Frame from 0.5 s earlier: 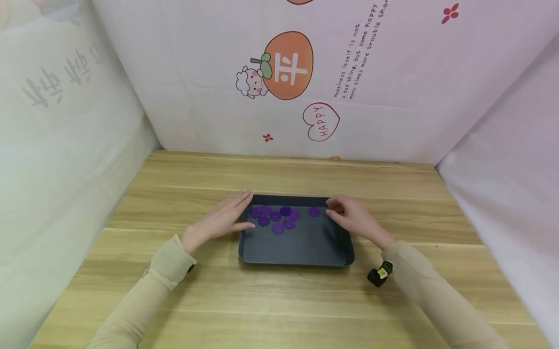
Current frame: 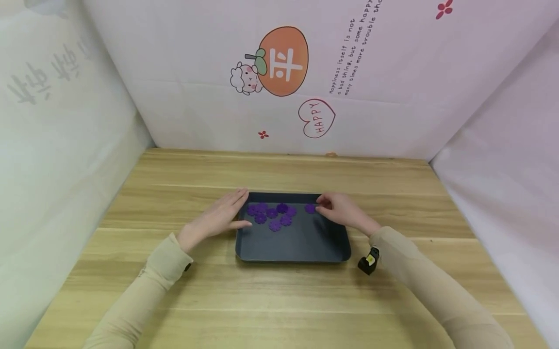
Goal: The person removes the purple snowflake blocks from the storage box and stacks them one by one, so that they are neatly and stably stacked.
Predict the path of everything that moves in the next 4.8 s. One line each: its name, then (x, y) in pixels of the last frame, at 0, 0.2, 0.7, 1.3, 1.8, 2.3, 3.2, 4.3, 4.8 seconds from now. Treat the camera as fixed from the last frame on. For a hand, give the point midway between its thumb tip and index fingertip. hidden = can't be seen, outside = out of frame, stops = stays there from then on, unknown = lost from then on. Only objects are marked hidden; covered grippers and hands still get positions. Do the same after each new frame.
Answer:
right hand: (322, 207) (321, 207) (319, 208) (316, 212) (319, 213) (318, 215) stops

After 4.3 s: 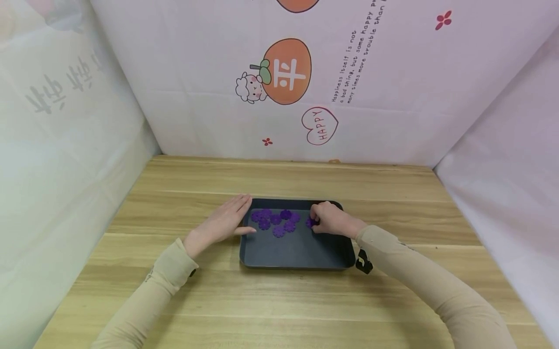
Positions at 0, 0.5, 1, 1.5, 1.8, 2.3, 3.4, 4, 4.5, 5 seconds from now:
purple snowflake block: (311, 223) (313, 222) (321, 215) (336, 212) (346, 212) (361, 219) (374, 227) stops
right hand: (318, 224) (321, 223) (329, 217) (345, 214) (355, 215) (370, 222) (382, 229) (381, 230) (381, 226) (372, 219)

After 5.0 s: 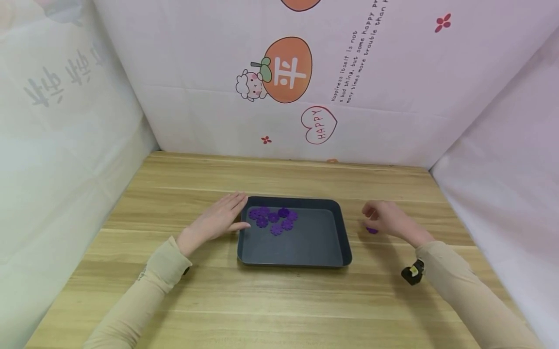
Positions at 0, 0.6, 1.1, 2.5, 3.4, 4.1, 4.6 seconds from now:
right hand: (369, 218) (345, 213) (325, 213) (300, 215) stops

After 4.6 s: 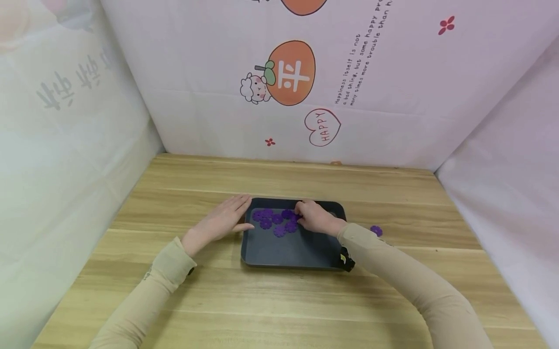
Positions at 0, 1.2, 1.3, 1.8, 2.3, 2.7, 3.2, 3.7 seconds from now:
purple snowflake block: (294, 218) (306, 221) (308, 219) (321, 215) (339, 212) (352, 214) (368, 219) (375, 226)
right hand: (303, 217) (313, 219) (315, 219) (329, 216) (347, 214) (361, 215) (375, 221) (383, 227)

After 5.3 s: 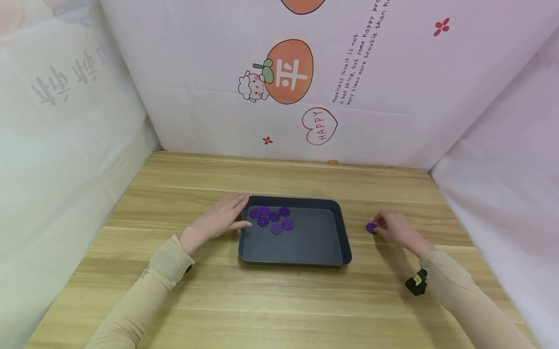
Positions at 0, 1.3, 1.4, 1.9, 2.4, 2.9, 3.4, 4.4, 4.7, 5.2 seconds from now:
right hand: (380, 227) (349, 219) (346, 219) (327, 217) (313, 217) (302, 218) (296, 222) stops

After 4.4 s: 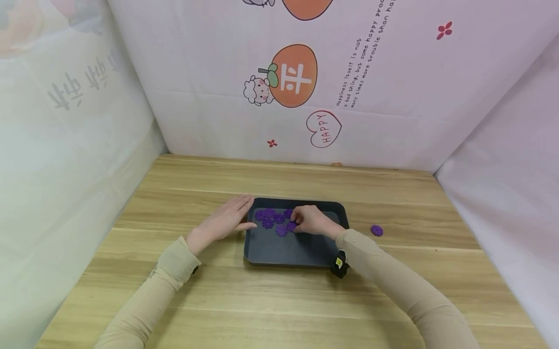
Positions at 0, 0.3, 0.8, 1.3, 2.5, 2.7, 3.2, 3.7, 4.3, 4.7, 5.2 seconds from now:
purple snowflake block: (292, 227) (291, 228) (290, 228) (290, 227) (288, 228) (288, 227) (287, 228) (289, 229) (300, 227) (316, 221) (331, 217)
right hand: (299, 227) (299, 227) (299, 227) (296, 228) (296, 229) (296, 230) (295, 229) (295, 230) (307, 230) (324, 223) (340, 221)

